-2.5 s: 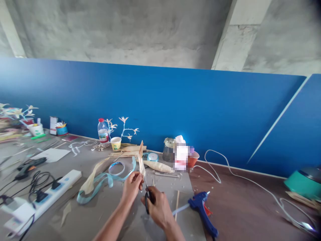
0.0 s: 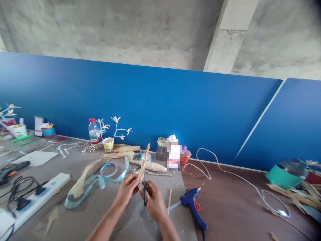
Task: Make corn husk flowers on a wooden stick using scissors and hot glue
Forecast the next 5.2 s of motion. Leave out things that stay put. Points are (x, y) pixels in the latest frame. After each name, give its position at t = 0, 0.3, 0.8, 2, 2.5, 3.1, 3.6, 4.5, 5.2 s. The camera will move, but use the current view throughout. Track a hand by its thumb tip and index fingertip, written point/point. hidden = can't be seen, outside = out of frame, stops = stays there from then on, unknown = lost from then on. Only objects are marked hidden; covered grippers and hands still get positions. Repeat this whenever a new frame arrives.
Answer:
black-handled scissors: (145, 190) (145, 190) (145, 190) (140, 195) (141, 197) (140, 200) (140, 200) (143, 199) (147, 195)
long corn husk strip: (144, 163) (144, 162) (142, 164) (135, 175) (129, 187) (127, 191) (127, 195) (129, 204) (134, 192)
left hand: (141, 178)/(140, 181) (141, 178)/(140, 181) (137, 176)/(136, 178) (128, 169)/(128, 176) (125, 168)/(126, 177) (126, 169)/(125, 178) (129, 170)/(127, 180) (133, 173)/(130, 182) (134, 173)/(133, 183)
right hand: (141, 188)/(140, 186) (142, 189)/(140, 185) (141, 190)/(140, 185) (137, 198)/(135, 191) (137, 201)/(134, 196) (137, 202)/(135, 196) (138, 201)/(133, 195) (139, 200)/(135, 197) (141, 195)/(140, 195)

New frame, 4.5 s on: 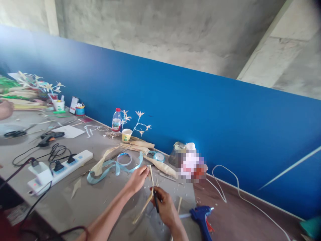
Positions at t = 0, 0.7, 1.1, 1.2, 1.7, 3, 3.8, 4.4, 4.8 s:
black-handled scissors: (155, 197) (161, 194) (168, 187) (170, 187) (166, 189) (164, 193) stops
long corn husk strip: (149, 198) (157, 189) (166, 182) (170, 181) (165, 187) (165, 187) (165, 187) hidden hidden
left hand: (150, 168)/(146, 176) (151, 169)/(148, 178) (154, 173)/(152, 177) (154, 174)/(153, 176) (155, 175)/(152, 176) (161, 181)/(157, 183) (146, 172)/(145, 175) (139, 173)/(140, 176) (148, 171)/(149, 175)
right hand: (152, 196)/(148, 192) (156, 192)/(153, 192) (166, 183)/(167, 184) (168, 183)/(173, 181) (167, 191)/(170, 182) (170, 183)/(168, 193) (172, 181)/(170, 190) unknown

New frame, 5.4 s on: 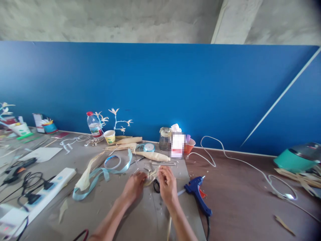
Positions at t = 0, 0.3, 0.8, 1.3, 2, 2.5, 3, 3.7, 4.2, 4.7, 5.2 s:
corn husk flower on a thin stick: hidden (149, 173) (149, 173) (149, 173) (152, 173) (145, 173) (143, 169) (157, 176) (152, 170) (154, 171) (154, 173)
left hand: (143, 179)/(147, 181) (144, 178)/(145, 180) (143, 177)/(144, 180) (140, 177)/(140, 176) (144, 174)/(145, 176) (144, 171)/(143, 175) (138, 166)/(140, 169) (153, 180)/(152, 183) (150, 175)/(148, 181) (151, 177)/(150, 180) (153, 180)/(152, 182)
right hand: (159, 172)/(157, 176) (155, 178)/(153, 182) (157, 177)/(154, 183) (156, 177)/(154, 182) (158, 171)/(155, 176) (165, 167)/(162, 169) (169, 166)/(166, 169) (158, 170)/(155, 175) (160, 168)/(160, 176) (157, 172)/(156, 180) (156, 172)/(155, 179)

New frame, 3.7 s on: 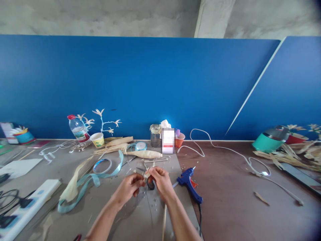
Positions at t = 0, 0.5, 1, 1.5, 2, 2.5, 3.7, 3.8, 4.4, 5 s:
blue hot glue gun: (187, 180) (187, 180) (187, 180) (187, 180) (187, 180) (187, 180) (187, 180) (187, 180) (184, 178) (155, 180)
corn husk flower on a thin stick: (146, 175) (141, 169) (143, 170) (143, 172) (139, 170) (141, 171) (128, 171) (126, 170) (121, 174) (119, 170)
left hand: (145, 179)/(144, 183) (141, 174)/(140, 181) (143, 176)/(142, 180) (144, 180)/(144, 181) (142, 176)/(141, 179) (143, 177)/(144, 179) (135, 172)/(134, 175) (135, 172)/(133, 174) (133, 173)/(132, 174) (131, 172)/(131, 174)
right hand: (149, 168)/(147, 174) (151, 166)/(151, 174) (148, 170)/(148, 178) (147, 171)/(147, 178) (144, 173)/(144, 178) (145, 175)/(145, 181) (155, 166)/(152, 166) (160, 173)/(158, 164) (191, 191)/(187, 178) (153, 191)/(153, 190)

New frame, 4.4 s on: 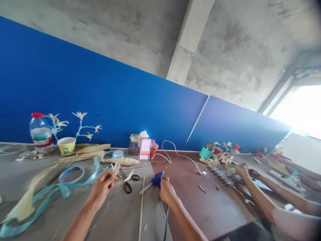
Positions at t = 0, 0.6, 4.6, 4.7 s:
blue hot glue gun: (158, 179) (140, 177) (131, 182) (131, 181)
right hand: (163, 190)/(160, 180) (138, 186)/(136, 187) (129, 190)/(128, 183) (130, 190)/(127, 184)

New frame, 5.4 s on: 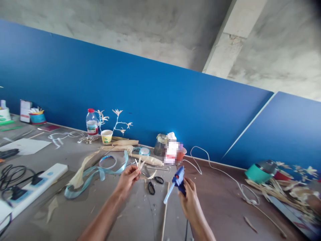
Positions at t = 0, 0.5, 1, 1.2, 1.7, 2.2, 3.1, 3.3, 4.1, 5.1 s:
blue hot glue gun: (179, 179) (184, 197) stops
corn husk flower on a thin stick: (139, 165) (140, 167) (145, 170) (145, 170) (147, 172) (146, 174) (149, 173) (149, 172) (150, 177) (151, 176)
left hand: (141, 170)/(138, 172) (140, 172)/(139, 173) (145, 176)/(143, 177) (146, 176)/(143, 178) (148, 178)/(144, 181) (147, 182)/(143, 183) (147, 179)/(147, 179) (147, 175)/(148, 176) (147, 175)/(147, 178) (147, 177)/(148, 180)
right hand: (181, 191)/(179, 179) (191, 210)/(186, 197) (152, 174)/(149, 174) (147, 174)/(146, 176) (147, 177)/(148, 177) (146, 178)/(147, 179) (149, 176)/(148, 180) (149, 175)/(148, 178) (154, 173)/(153, 176) (157, 174)/(153, 175)

